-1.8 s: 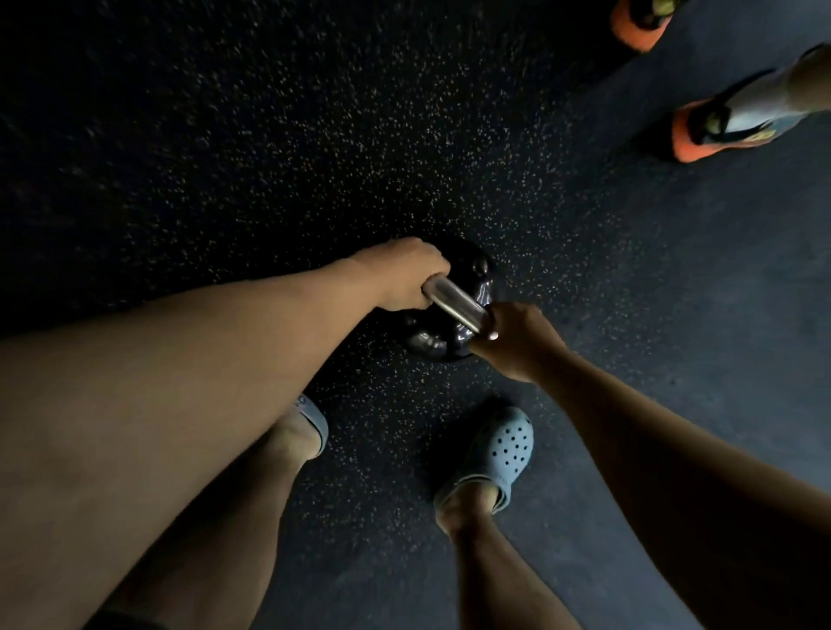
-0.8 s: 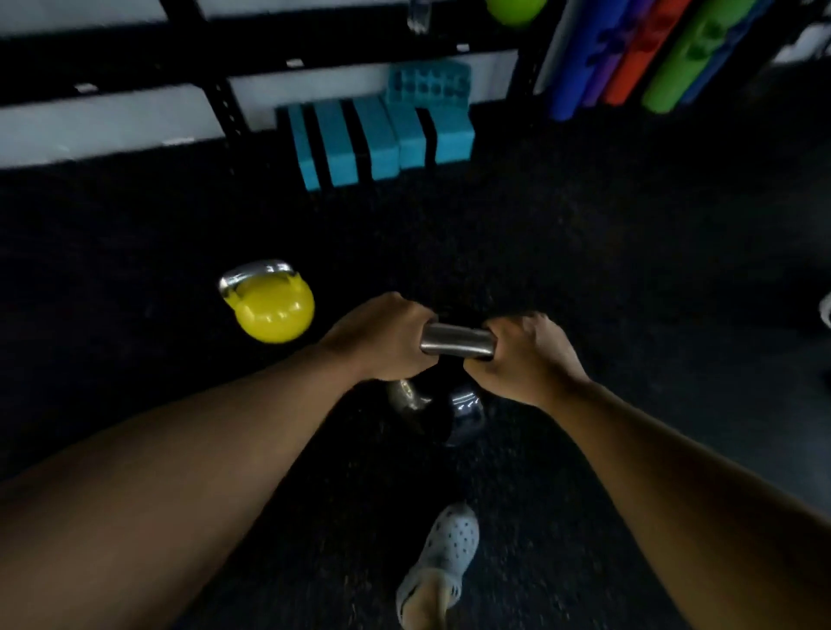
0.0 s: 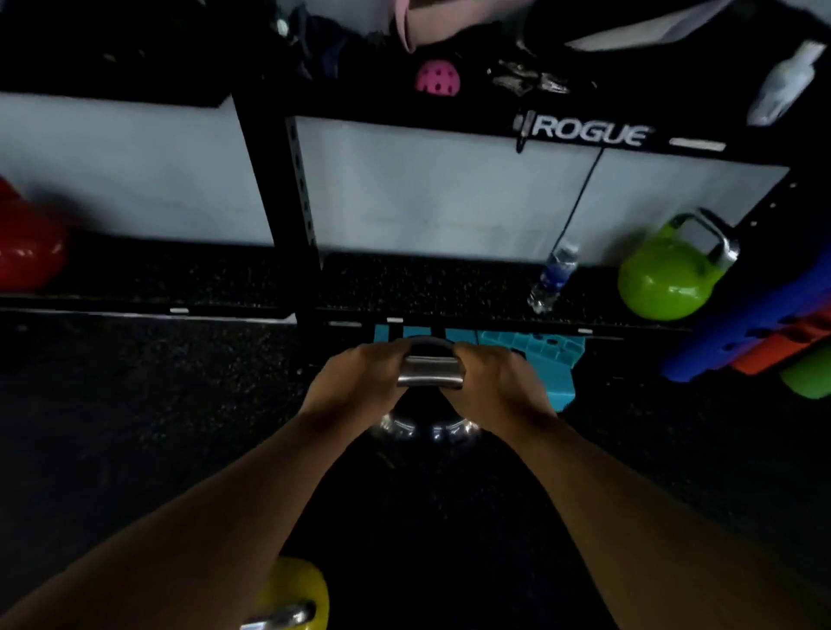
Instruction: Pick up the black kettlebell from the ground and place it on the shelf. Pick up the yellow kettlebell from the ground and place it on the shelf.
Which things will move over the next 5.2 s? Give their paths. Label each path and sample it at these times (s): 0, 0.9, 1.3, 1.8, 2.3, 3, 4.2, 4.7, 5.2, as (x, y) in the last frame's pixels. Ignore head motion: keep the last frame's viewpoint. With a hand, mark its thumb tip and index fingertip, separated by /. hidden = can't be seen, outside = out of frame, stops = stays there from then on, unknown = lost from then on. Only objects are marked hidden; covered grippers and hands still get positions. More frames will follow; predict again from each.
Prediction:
black kettlebell: (427, 409) (409, 274) (407, 270) (407, 270) (412, 259) stops
yellow kettlebell: (290, 598) (290, 598) (290, 598) (290, 598) (290, 598) (290, 598) (209, 447) (187, 274) (194, 244)
left hand: (411, 369)/(416, 349) (396, 222)/(395, 218) (399, 215)/(395, 213) (394, 228)/(398, 203) (301, 300)/(306, 269) outside/(219, 584) (158, 418)/(149, 421) (155, 239)/(153, 235) (175, 203)/(175, 197)
right hand: (439, 380)/(448, 362) (419, 233)/(428, 225) (419, 226)/(426, 219) (426, 230)/(423, 205) (341, 274)/(330, 252) (275, 614)/(276, 590) (184, 418)/(202, 407) (175, 243)/(192, 240) (200, 208)/(207, 204)

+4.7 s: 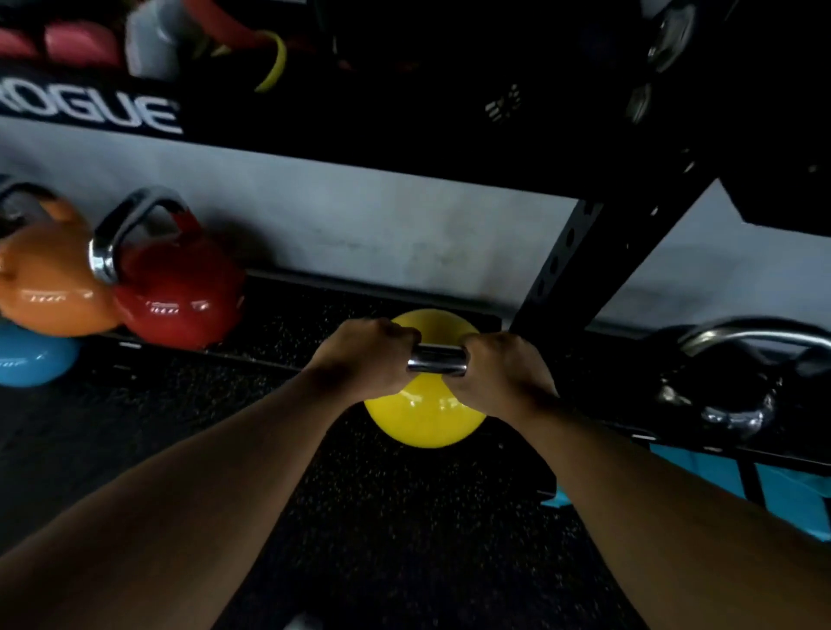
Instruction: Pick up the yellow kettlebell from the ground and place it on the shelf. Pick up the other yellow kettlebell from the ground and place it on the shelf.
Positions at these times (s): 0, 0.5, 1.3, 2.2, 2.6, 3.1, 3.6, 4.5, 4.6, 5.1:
yellow kettlebell: (426, 381) (428, 333) (431, 318) stops
yellow kettlebell: outside outside outside outside outside outside outside (232, 365) (254, 345) (305, 321)
left hand: (420, 352)/(408, 340) (417, 278)/(415, 266) (316, 306)/(326, 252) outside outside outside outside (148, 347)/(157, 331) (183, 317)/(192, 301) (259, 269)/(269, 246)
right hand: (446, 362)/(461, 351) (451, 287)/(457, 281) (378, 289)/(374, 248) outside outside outside outside (202, 348)/(220, 334) (231, 320)/(243, 308) (304, 279)/(307, 265)

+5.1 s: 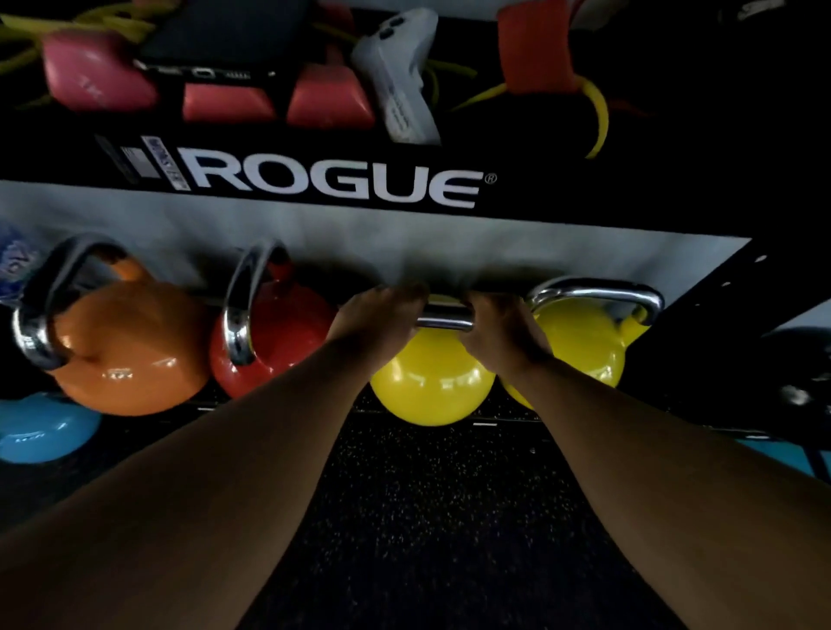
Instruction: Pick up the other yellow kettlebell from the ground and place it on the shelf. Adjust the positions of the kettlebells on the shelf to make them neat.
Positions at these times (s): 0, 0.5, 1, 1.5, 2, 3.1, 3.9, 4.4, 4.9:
left hand: (413, 322)/(419, 295) (420, 282)/(431, 275) (462, 318)/(483, 268) (730, 401)/(737, 367) outside outside outside outside outside
right hand: (465, 328)/(458, 310) (470, 302)/(474, 272) (514, 322)/(505, 281) outside outside outside outside outside outside

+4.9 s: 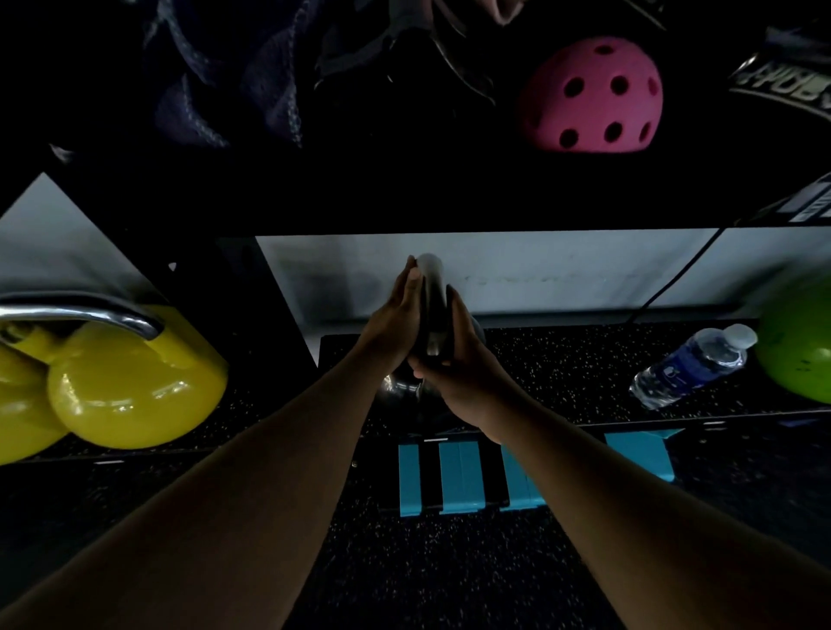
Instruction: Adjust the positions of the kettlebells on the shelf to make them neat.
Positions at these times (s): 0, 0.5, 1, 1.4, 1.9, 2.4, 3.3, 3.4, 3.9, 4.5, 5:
black kettlebell: (422, 370) (422, 369) (424, 370) (441, 357) stops
yellow kettlebell: (135, 377) (135, 377) (135, 377) (135, 377) (135, 377) (135, 377) (158, 378) (155, 378) (146, 377) stops
left hand: (415, 274)/(411, 264) (414, 276)/(408, 257) (414, 302)/(411, 288) (360, 354)/(366, 342) (166, 401)/(189, 379) outside (44, 295)/(60, 278) (46, 285)/(65, 267) (64, 279)/(83, 257) (73, 268)/(106, 254) (78, 267)/(118, 258)
right hand: (408, 357)/(450, 286) (407, 362)/(446, 284) (418, 355)/(439, 296) (466, 339)/(469, 318) (295, 395)/(305, 376) (39, 331)/(74, 296) (46, 331)/(104, 314) (48, 330)/(93, 314) (47, 356)/(94, 295) (52, 320)/(77, 298) (53, 320)/(82, 296)

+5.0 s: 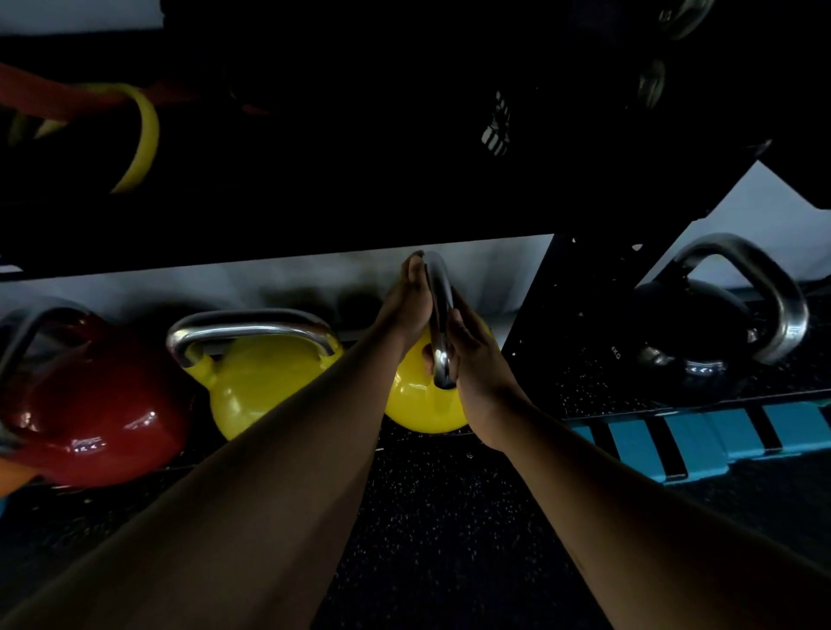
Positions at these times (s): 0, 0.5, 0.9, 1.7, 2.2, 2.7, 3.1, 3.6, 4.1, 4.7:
yellow kettlebell: (266, 377) (266, 377) (266, 377) (266, 377) (274, 387) (269, 392) (266, 389) (262, 389) (255, 391) (249, 392)
left hand: (414, 262)/(422, 253) (417, 263)/(424, 257) (415, 264)/(419, 256) (238, 321)/(167, 294) (205, 307)/(165, 286) (201, 306)/(205, 284) (204, 297)/(215, 274) (211, 293)/(225, 271) (201, 297)/(225, 271) (201, 294)/(225, 268)
right hand: (449, 309)/(440, 287) (451, 311)/(439, 291) (453, 313)/(441, 292) (273, 322)/(299, 277) (228, 328)/(263, 339) (240, 344)/(247, 323) (229, 328)/(243, 299) (242, 350)/(249, 323) (239, 349)/(248, 318) (228, 341)/(250, 308)

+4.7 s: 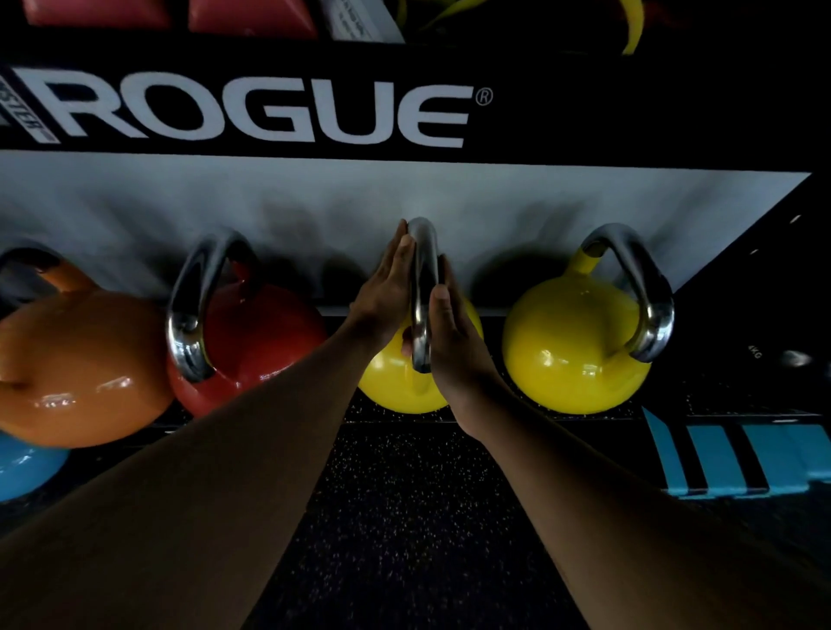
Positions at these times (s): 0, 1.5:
yellow kettlebell: (415, 348) (455, 376)
left hand: (408, 237)/(407, 217) (470, 315)/(481, 294)
right hand: (437, 287)/(441, 259) (559, 312)/(553, 307)

